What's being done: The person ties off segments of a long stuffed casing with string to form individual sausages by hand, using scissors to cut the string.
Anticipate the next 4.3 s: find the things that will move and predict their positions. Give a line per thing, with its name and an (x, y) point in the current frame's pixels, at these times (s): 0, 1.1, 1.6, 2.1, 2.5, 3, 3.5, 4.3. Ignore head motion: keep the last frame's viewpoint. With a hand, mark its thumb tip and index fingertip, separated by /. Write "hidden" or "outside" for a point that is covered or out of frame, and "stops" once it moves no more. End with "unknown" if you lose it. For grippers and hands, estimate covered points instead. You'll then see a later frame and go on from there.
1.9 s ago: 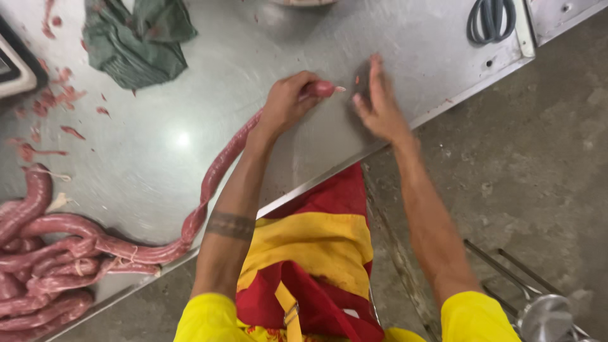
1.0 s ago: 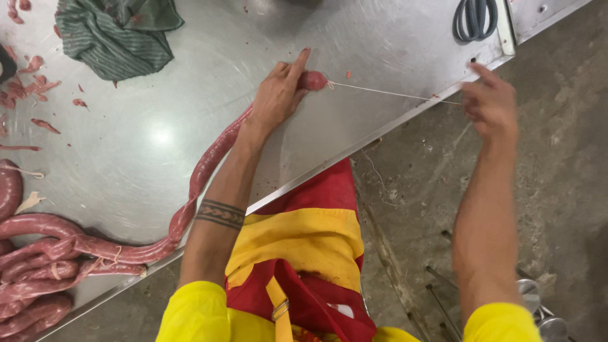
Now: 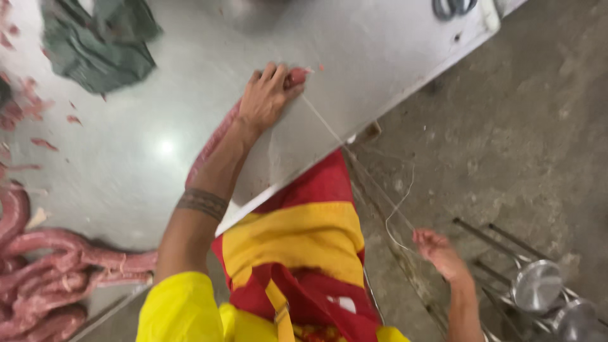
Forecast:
long pink stuffed sausage casing: (207, 152) (199, 168) (259, 110) (204, 184) (203, 176) (227, 129) (197, 181) (198, 182)
thin white string: (356, 160) (353, 174) (361, 97) (338, 157) (349, 179) (300, 129) (361, 147) (314, 82)
left hand: (287, 97)/(303, 89) (270, 111)/(284, 98) (261, 121)/(256, 85) (259, 107)/(250, 97) (264, 124)/(284, 110) (228, 142)/(213, 126) (246, 108)/(253, 95) (235, 124)/(204, 95)
right hand: (432, 242)/(428, 234) (437, 246)/(428, 237) (441, 82)/(449, 59) (382, 213)/(373, 198) (420, 244)/(413, 229) (280, 102)/(280, 80) (433, 202)/(425, 198) (319, 60)/(326, 29)

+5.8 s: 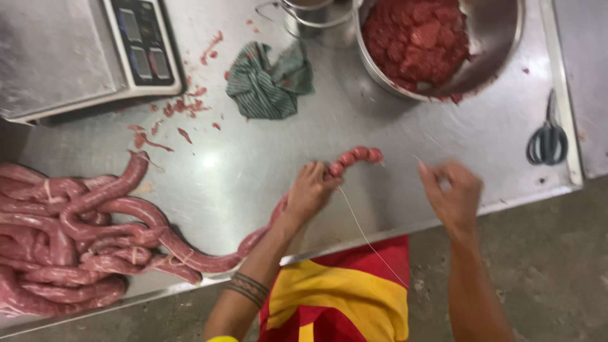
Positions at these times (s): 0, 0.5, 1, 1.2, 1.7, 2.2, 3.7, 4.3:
long pink stuffed sausage casing: (277, 213) (274, 199) (273, 205) (303, 186) (302, 190) (285, 203) (262, 236) (243, 239)
thin white string: (366, 237) (366, 237) (366, 237) (366, 237) (366, 237) (355, 202) (338, 224) hidden
left hand: (334, 186)/(340, 181) (325, 175)/(333, 167) (324, 193)/(330, 170) (307, 207)/(293, 182) (284, 213)/(284, 204) (331, 188)/(338, 174) (316, 183)/(311, 170) (314, 203)/(329, 199)
right hand: (424, 167)/(434, 176) (319, 4)/(326, 6) unknown

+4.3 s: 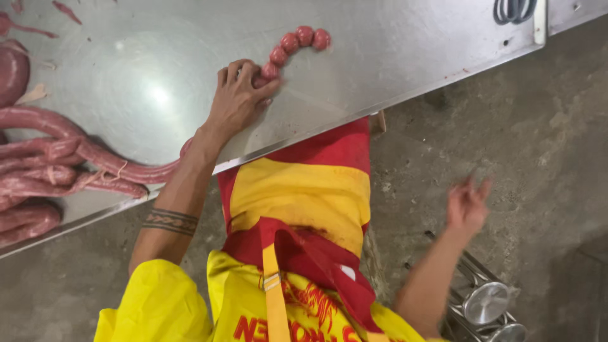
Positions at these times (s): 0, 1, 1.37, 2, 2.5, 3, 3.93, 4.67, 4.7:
long pink stuffed sausage casing: (188, 147) (259, 87) (209, 139) (214, 132) (203, 136) (210, 121) (202, 135) stops
thin white string: hidden (353, 163) (356, 80) (361, 142) (321, 100) (351, 115) (349, 78) (340, 133) (331, 131)
left hand: (263, 97)/(277, 86) (261, 101)/(272, 92) (262, 92)/(241, 70) (269, 97)/(266, 95) (261, 104)/(256, 90) (264, 77)/(277, 64) (256, 102)/(223, 58) (260, 129)/(276, 116) (264, 130)/(271, 110)
right hand: (467, 189)/(490, 174) (442, 248)/(439, 242) (448, 63)/(460, 42) (447, 197)/(435, 187) (366, 95)/(385, 56) (406, 167)/(406, 150) (277, 67)/(276, 67) (423, 136)/(421, 120) (407, 124)/(412, 104)

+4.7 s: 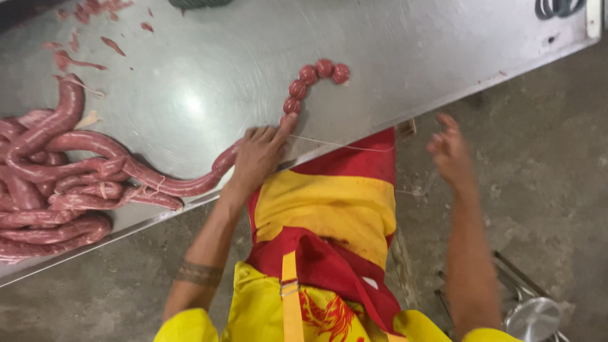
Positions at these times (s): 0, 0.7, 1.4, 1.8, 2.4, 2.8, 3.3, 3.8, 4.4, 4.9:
long pink stuffed sausage casing: (228, 157) (230, 131) (240, 129) (237, 126) (216, 157) (219, 146) (206, 157) (215, 162) (225, 157) (210, 144)
thin white string: (351, 147) (371, 153) (370, 96) (394, 162) (346, 83) (330, 150) (374, 142) (362, 113) (374, 184) (369, 88)
left hand: (285, 150)/(292, 130) (274, 81)/(275, 79) (284, 94)/(285, 92) (284, 86)/(285, 87) (252, 79)/(257, 77) (278, 98)/(272, 87) (276, 104)/(271, 80) (239, 80)/(262, 87) (278, 106)/(264, 92) (155, 199)/(135, 177)
right hand: (431, 141)/(438, 120) (450, 224)/(441, 222) (295, 98)/(281, 70) (521, 233)/(514, 228) (377, 52)/(394, 25) (408, 207)/(405, 185) (499, 197)/(516, 181) (273, 121)/(274, 113) (492, 234)/(485, 225) unknown

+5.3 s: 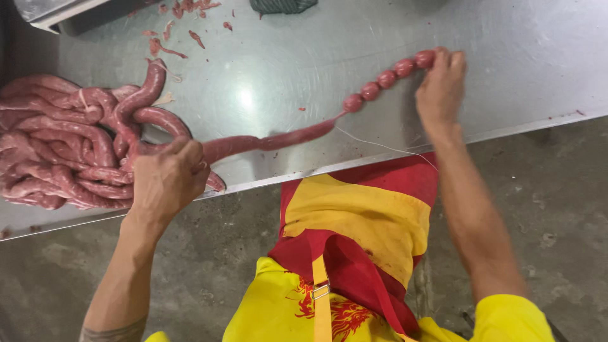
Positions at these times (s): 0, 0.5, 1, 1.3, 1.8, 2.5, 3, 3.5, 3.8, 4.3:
long pink stuffed sausage casing: (266, 143) (314, 98) (303, 108) (312, 97) (296, 107) (323, 91) (331, 83) (326, 84) (334, 82) (322, 85)
thin white string: (394, 149) (394, 149) (394, 149) (394, 149) (394, 149) (394, 149) (394, 149) (394, 149) (567, 89) (494, 163)
left hand: (206, 166)/(202, 163) (292, 135)/(276, 107) (280, 144)/(272, 128) (272, 148)/(263, 128) (266, 148)/(261, 139) (326, 114)/(297, 80) (323, 112)/(296, 80) (427, 72)/(448, 63) (428, 60)/(449, 53) (422, 60)/(442, 52)
right hand: (433, 73)/(435, 50) (392, 91)/(397, 67) (327, 79)/(327, 45) (348, 62)/(353, 20) (313, 90)/(309, 54) (356, 72)/(368, 37) (380, 63)/(388, 31) (536, 132)/(540, 132) (431, 127)/(447, 123) (533, 280)/(533, 277)

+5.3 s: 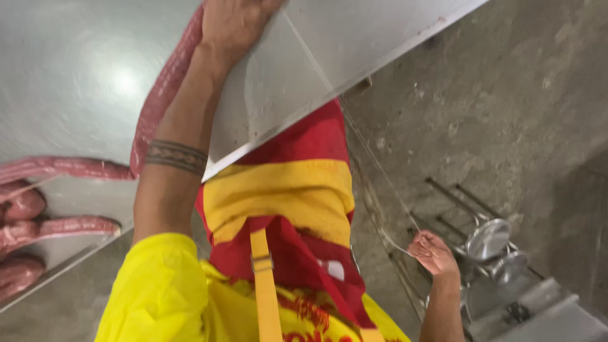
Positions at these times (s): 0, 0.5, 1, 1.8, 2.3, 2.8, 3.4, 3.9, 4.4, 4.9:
long pink stuffed sausage casing: (163, 90) (163, 122) (162, 112) (163, 129) (165, 133) (228, 34) (212, 51) (157, 136) (213, 55) (159, 150)
thin white string: (356, 133) (349, 36) (331, 94) (313, 25) (340, 133) (336, 142) (347, 45) (297, 118) (347, 89) (299, 103)
left hand: (266, 13)/(281, 4) (254, 25)/outside (247, 4)/outside (238, 40)/outside (231, 41)/(226, 13) (241, 49)/(242, 46) (223, 63)/(200, 7) (212, 41)/(202, 21) (210, 78)/(220, 52) (192, 58)/(173, 37)
right hand: (432, 235)/(425, 232) outside (393, 175)/(384, 159) outside (433, 220)/(423, 210) (411, 236)/(410, 230) (454, 9)/outside (375, 196)/(364, 177) (465, 133)/(483, 119) (255, 159)/(241, 113)

